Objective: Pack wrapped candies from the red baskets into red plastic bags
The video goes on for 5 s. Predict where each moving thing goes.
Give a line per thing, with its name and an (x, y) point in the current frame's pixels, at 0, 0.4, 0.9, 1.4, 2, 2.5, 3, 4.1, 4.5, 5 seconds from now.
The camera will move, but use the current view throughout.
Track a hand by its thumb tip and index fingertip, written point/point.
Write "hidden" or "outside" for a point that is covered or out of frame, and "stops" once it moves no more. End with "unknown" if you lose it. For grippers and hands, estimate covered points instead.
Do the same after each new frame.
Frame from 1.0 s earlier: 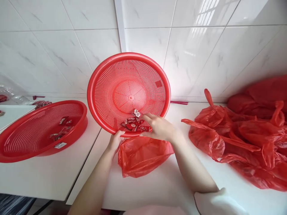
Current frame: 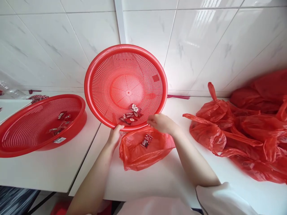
red perforated basket: (126, 88) (138, 90) (131, 89) (133, 89) (134, 91) (134, 90) (135, 88) (130, 89) (130, 88) (142, 88)
red candy with round logo: (128, 120) (132, 122) (143, 125) (143, 148) stops
red candy with white heart: hidden hidden hidden (134, 120) (138, 123) (158, 136) (154, 140) stops
red and white wrapped candy: hidden hidden hidden hidden hidden hidden (140, 116) (142, 119) (143, 140) (137, 154)
left hand: (124, 126)/(127, 121) (130, 129)/(132, 125) (127, 127)/(129, 125) stops
right hand: (149, 121)/(149, 126) (139, 122)/(133, 117) (144, 123)/(143, 122) (140, 123)/(138, 126) (140, 121)/(138, 120) (157, 132)/(153, 135) (141, 120)/(138, 116) (143, 119)/(139, 115) (143, 139)/(139, 137) (139, 122)/(133, 116)

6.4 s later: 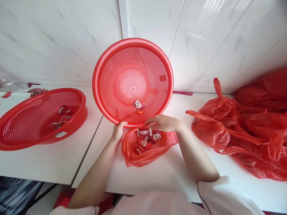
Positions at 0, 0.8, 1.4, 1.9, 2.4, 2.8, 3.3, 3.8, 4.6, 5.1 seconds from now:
red perforated basket: (133, 84) (133, 84) (130, 82) (139, 88) (153, 89) (139, 86) (128, 89) (135, 83) (80, 71) outside
small orange-red candy: (140, 112) (145, 118) (153, 144) hidden hidden hidden hidden hidden hidden hidden
red candy with white heart: (138, 105) (138, 105) (138, 105) (138, 105) (141, 113) (146, 112) (146, 144) stops
left hand: (127, 122)/(128, 119) (128, 122)/(130, 120) (127, 122)/(129, 119) (128, 123)/(131, 121) (131, 126)/(135, 124) (128, 123)/(131, 119) (124, 120)/(126, 119) (104, 112)/(88, 111) unknown
right hand: (152, 127)/(146, 127) (148, 119)/(142, 119) (152, 126)/(148, 130) (140, 125)/(139, 122) (142, 116)/(143, 115) (149, 113)/(148, 116) (153, 125)/(146, 121) (157, 107)/(158, 104) (151, 114)/(152, 107) (104, 146)/(101, 137)

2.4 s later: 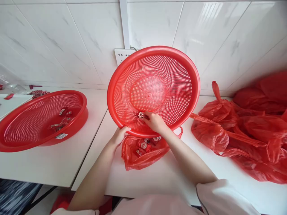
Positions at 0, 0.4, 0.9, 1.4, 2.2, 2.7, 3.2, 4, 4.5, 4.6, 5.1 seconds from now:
red perforated basket: (153, 92) (140, 88) (129, 92) (136, 86) (87, 76) (25, 164) (47, 132) (38, 120) stops
red perforated basket with sticker: (45, 121) (45, 121) (45, 121) (45, 121) hidden hidden hidden (136, 98) stops
red plastic bag: (145, 151) (145, 151) (145, 151) (145, 151) (145, 151) (145, 151) (145, 151) (150, 155) (152, 139) (154, 139) (151, 142)
red candy with white heart: (141, 115) (147, 114) (146, 146) (146, 146) (146, 146) (146, 146) (146, 146) (146, 146) hidden hidden hidden
left hand: (131, 128)/(135, 126) (128, 124)/(131, 121) (124, 122)/(126, 121) (105, 114)/(89, 113) unknown
right hand: (143, 118)/(143, 117) (149, 115)/(148, 118) (153, 127)/(147, 123) (157, 109)/(158, 106) (151, 116)/(152, 109) (105, 147)/(102, 139) (78, 141)/(83, 132) (170, 128)/(167, 115) (209, 95)/(217, 83) (212, 93)/(222, 81) (164, 117)/(155, 108)

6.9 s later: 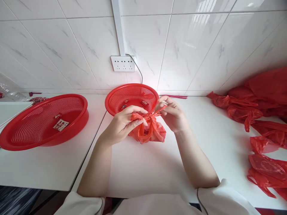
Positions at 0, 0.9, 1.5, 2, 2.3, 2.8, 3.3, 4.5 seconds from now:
red plastic bag: (147, 128) (160, 134) (239, 141) (252, 135) (241, 126) stops
crumpled red plastic bag: (233, 106) (233, 106) (233, 106) (233, 106) (233, 106) (223, 98) (232, 100) (247, 129)
left hand: (143, 121)/(148, 124) (142, 128)/(145, 123) (142, 127)/(144, 122) (144, 127)/(144, 124) (153, 132)/(149, 137) (171, 151)/(175, 158) (170, 148)/(175, 154) (172, 148)/(176, 152)
right hand: (160, 107)/(158, 103) (160, 129)/(162, 117) (248, 143)/(253, 132) (255, 148)/(271, 149) (266, 111)/(270, 105) (219, 98)/(234, 94) (238, 99)/(238, 94) outside

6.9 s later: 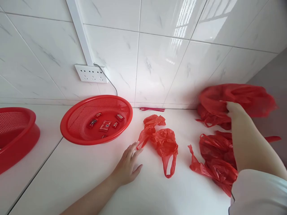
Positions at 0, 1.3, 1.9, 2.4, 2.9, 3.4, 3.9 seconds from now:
red plastic bag with loop handles: (164, 145) (112, 179) outside (79, 203) (103, 187) (99, 186) (108, 171)
bundle of red plastic bags: (237, 100) (146, 126) stops
left hand: (139, 164)/(143, 150) (87, 171)/(97, 166) outside (73, 196)/(75, 186) (91, 198)/(82, 207) (74, 204)/(83, 197) (90, 182)/(102, 163)
right hand: (216, 94)/(212, 97) (131, 164)/(133, 153) outside (142, 166)/(144, 153) (95, 197)/(91, 199) (122, 181)/(117, 180) (132, 174)/(121, 152)

